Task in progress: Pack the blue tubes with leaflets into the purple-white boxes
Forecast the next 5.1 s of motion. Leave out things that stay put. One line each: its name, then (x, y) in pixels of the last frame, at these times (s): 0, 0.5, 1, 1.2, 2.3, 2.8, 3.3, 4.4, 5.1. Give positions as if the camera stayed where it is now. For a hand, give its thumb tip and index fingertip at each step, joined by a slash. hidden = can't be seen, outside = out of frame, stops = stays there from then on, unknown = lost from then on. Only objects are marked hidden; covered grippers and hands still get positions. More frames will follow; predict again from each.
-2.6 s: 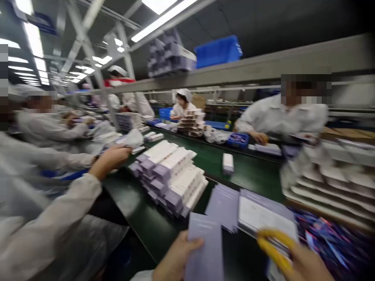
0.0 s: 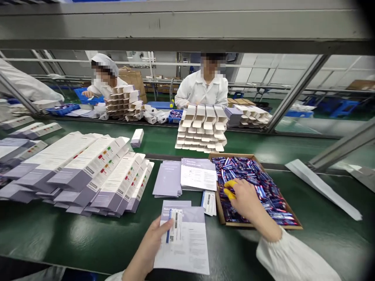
purple leaflet: (176, 208) (178, 207) (181, 206) (181, 208) hidden hidden (182, 208) (180, 239) (175, 237)
white instruction leaflet with purple header: (185, 242) (183, 243) (182, 243) (185, 245) hidden hidden (194, 240) (190, 272) (169, 270)
small barcode card: (175, 227) (178, 227) (181, 226) (182, 226) hidden hidden (183, 226) hidden hidden
long white wrapped item: (322, 187) hidden hidden hidden (309, 171) (346, 186) hidden (184, 220) (171, 201)
left hand: (173, 217)/(178, 214) outside/(28, 168) (186, 216)/(188, 210) (182, 214)/(185, 210) unknown

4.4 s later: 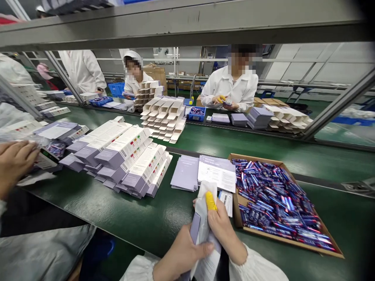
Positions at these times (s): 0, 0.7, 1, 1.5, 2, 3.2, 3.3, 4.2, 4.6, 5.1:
purple leaflet: (196, 229) (192, 227) (190, 215) (221, 201) (252, 187) (214, 196) (212, 199) hidden hidden hidden
white instruction leaflet with purple header: (206, 261) (187, 254) (202, 241) (222, 223) (240, 207) hidden hidden hidden hidden hidden
long white wrapped item: (205, 212) (193, 193) (200, 187) (234, 179) (274, 169) (232, 177) (227, 181) hidden hidden hidden
purple-white box: hidden hidden hidden (138, 164) (170, 162) (192, 218) (192, 219) (199, 211) (200, 210) (196, 212)
left hand: (217, 247)/(216, 239) (205, 243)/(206, 227) (199, 228)/(192, 213) (141, 158)/(136, 155) (155, 176)/(151, 163) (188, 229)/(189, 214) (189, 230)/(189, 216) (205, 220)/(191, 198) (203, 221)/(196, 213) (209, 223)/(198, 193)
right hand: (208, 198)/(200, 198) (190, 219)/(196, 204) (184, 232)/(190, 228) unknown

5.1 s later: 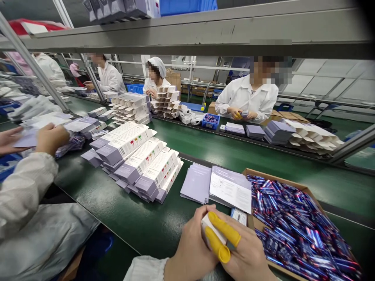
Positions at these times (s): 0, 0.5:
left hand: (224, 245)/(214, 209) (222, 234)/(213, 199)
right hand: (216, 234)/(211, 218) (213, 240)/(214, 207)

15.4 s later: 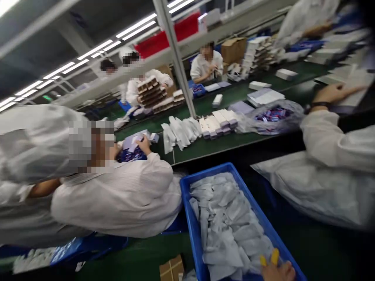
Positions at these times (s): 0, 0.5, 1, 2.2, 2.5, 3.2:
blue bin of white wrapped items: hidden (235, 231) (238, 228) (238, 230) (236, 227) (231, 221)

